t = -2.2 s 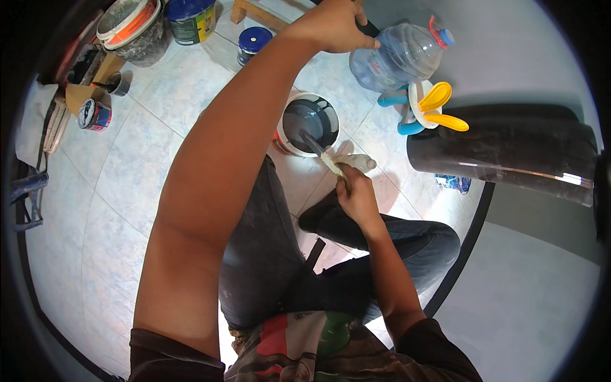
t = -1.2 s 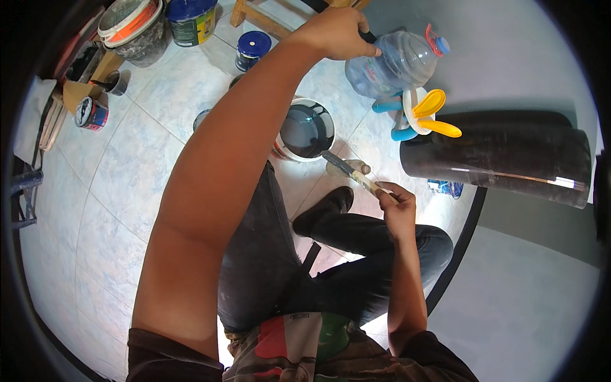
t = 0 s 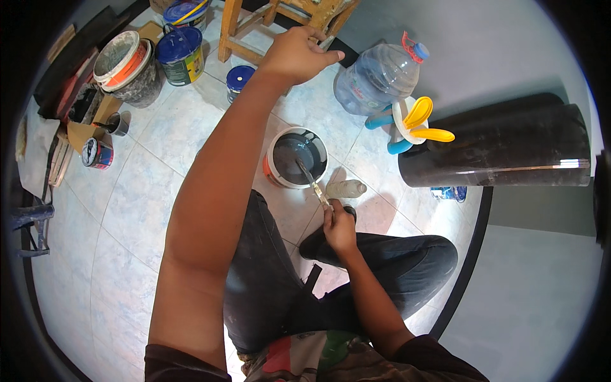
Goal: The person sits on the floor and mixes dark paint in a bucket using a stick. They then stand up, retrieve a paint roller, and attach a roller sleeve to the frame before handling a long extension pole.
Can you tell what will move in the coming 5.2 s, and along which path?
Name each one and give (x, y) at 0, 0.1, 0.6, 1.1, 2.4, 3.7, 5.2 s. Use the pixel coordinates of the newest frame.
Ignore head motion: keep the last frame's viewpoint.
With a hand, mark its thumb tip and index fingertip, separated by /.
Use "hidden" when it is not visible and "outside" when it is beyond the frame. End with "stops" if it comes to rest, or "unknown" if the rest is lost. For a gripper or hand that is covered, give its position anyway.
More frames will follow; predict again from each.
paint stirring stick with pale handle: (313, 184) (317, 182) (311, 184) (309, 183) (311, 184) (309, 181) (303, 177)
blue paint can lid: (205, 158) (205, 158) (205, 158) (205, 158) (205, 158) (209, 124) (238, 117)
left hand: (344, 57)/(318, 38) (341, 57)/(316, 37) (343, 58)/(317, 39) (342, 58)/(318, 37) (209, 187)/(184, 156) (211, 144)/(199, 107) (226, 133)/(250, 107)
right hand: (327, 209)/(330, 202) (332, 206)/(335, 199) (325, 206)/(329, 201) (323, 206)/(326, 199) (321, 212)/(325, 205) (318, 210)/(321, 200) (312, 206)/(316, 197)

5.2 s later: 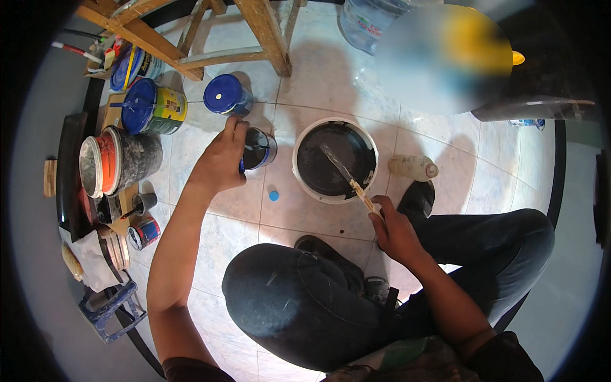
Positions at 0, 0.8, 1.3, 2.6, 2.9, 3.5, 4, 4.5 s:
paint stirring stick with pale handle: (351, 181) (350, 181) (348, 180) (344, 183) (351, 177) (359, 195) (364, 195) (365, 201)
blue paint can lid: (239, 148) (255, 150) (251, 150) (256, 147) (248, 146) (233, 149) stops
left hand: (238, 172)/(246, 128) (245, 170)/(258, 125) (241, 170)/(256, 122) (266, 162)/(258, 120) (262, 160)/(249, 118) (235, 229)/(194, 229) (161, 293)/(146, 280) (180, 163)/(168, 146)
right hand: (374, 217)/(377, 202) (371, 216)/(375, 201) (370, 216)/(374, 201) (370, 213)/(374, 197) (377, 212)/(383, 193) (378, 221)/(385, 212) (378, 215)/(385, 207) (381, 225)/(378, 209)

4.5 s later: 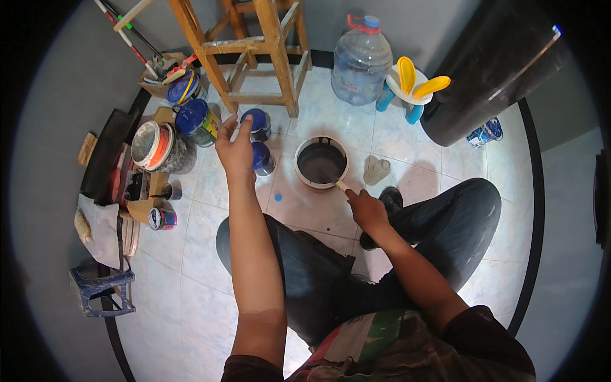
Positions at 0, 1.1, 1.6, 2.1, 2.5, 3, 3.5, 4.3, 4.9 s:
paint stirring stick with pale handle: (341, 185) (344, 179) (358, 191) (364, 194) (335, 166) (260, 155) (259, 154) (261, 160) (261, 160)
left hand: (248, 118)/(236, 118) (225, 96)/(224, 100) (220, 98)/(220, 98) (222, 97)/(222, 99) (277, 89)/(257, 88) (349, 112)/(331, 92) (347, 106)/(330, 86) (342, 100)/(323, 82) (227, 100)/(244, 81)
right hand: (353, 203)/(350, 192) (361, 185)/(359, 186) (379, 197)/(376, 202) (390, 198)/(388, 205) (358, 185)/(356, 184) (281, 181)/(276, 167) (276, 180)/(272, 165) (319, 157)/(331, 136) (244, 94)/(240, 77)

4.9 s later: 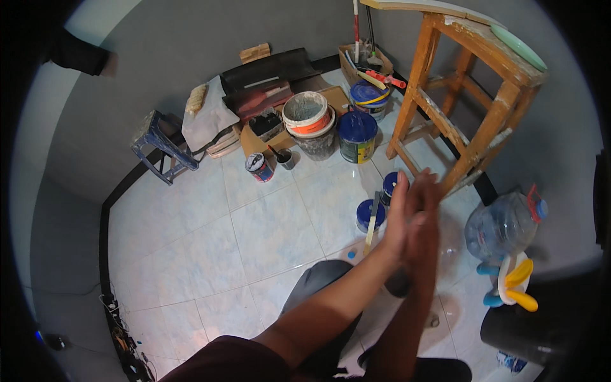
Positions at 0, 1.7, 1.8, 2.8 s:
left hand: (400, 181)/(424, 171) (118, 175)/(122, 177) (117, 167)/(121, 169) outside
right hand: (419, 210)/(428, 177) (253, 219)/(269, 231) (252, 210)/(267, 220) (319, 55)/(324, 59)

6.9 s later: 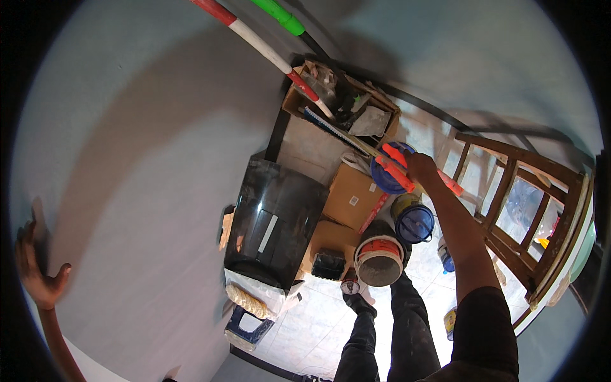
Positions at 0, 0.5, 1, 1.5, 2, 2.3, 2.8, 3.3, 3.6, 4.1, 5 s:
long paint roller with orange handle: (353, 143) (353, 143) (355, 142) (342, 136) (331, 136) (331, 140) (332, 144) (336, 154) (330, 162) (354, 271) outside
right hand: (411, 174)/(409, 156) (415, 177)/(412, 160) (400, 181)/(403, 171) (372, 180)/(373, 171) (358, 183)/(363, 193) (356, 178)/(355, 185) (350, 196)/(348, 195) (351, 200)/(353, 195) (355, 220)/(352, 210) (378, 354)/(384, 336) outside

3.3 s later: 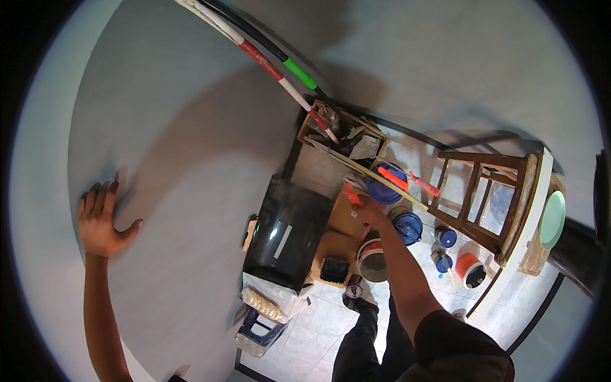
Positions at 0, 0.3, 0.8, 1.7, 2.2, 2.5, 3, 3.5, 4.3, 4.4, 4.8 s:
long paint roller with orange handle: (339, 172) (335, 177) (355, 250) outside outside outside outside outside outside outside outside
left hand: (130, 222)/(113, 185) (133, 222)/(115, 185) (150, 219)/(125, 183) unknown
right hand: (351, 203)/(353, 201) (354, 215)/(352, 210) (380, 325)/(383, 308) outside outside outside outside outside outside stops

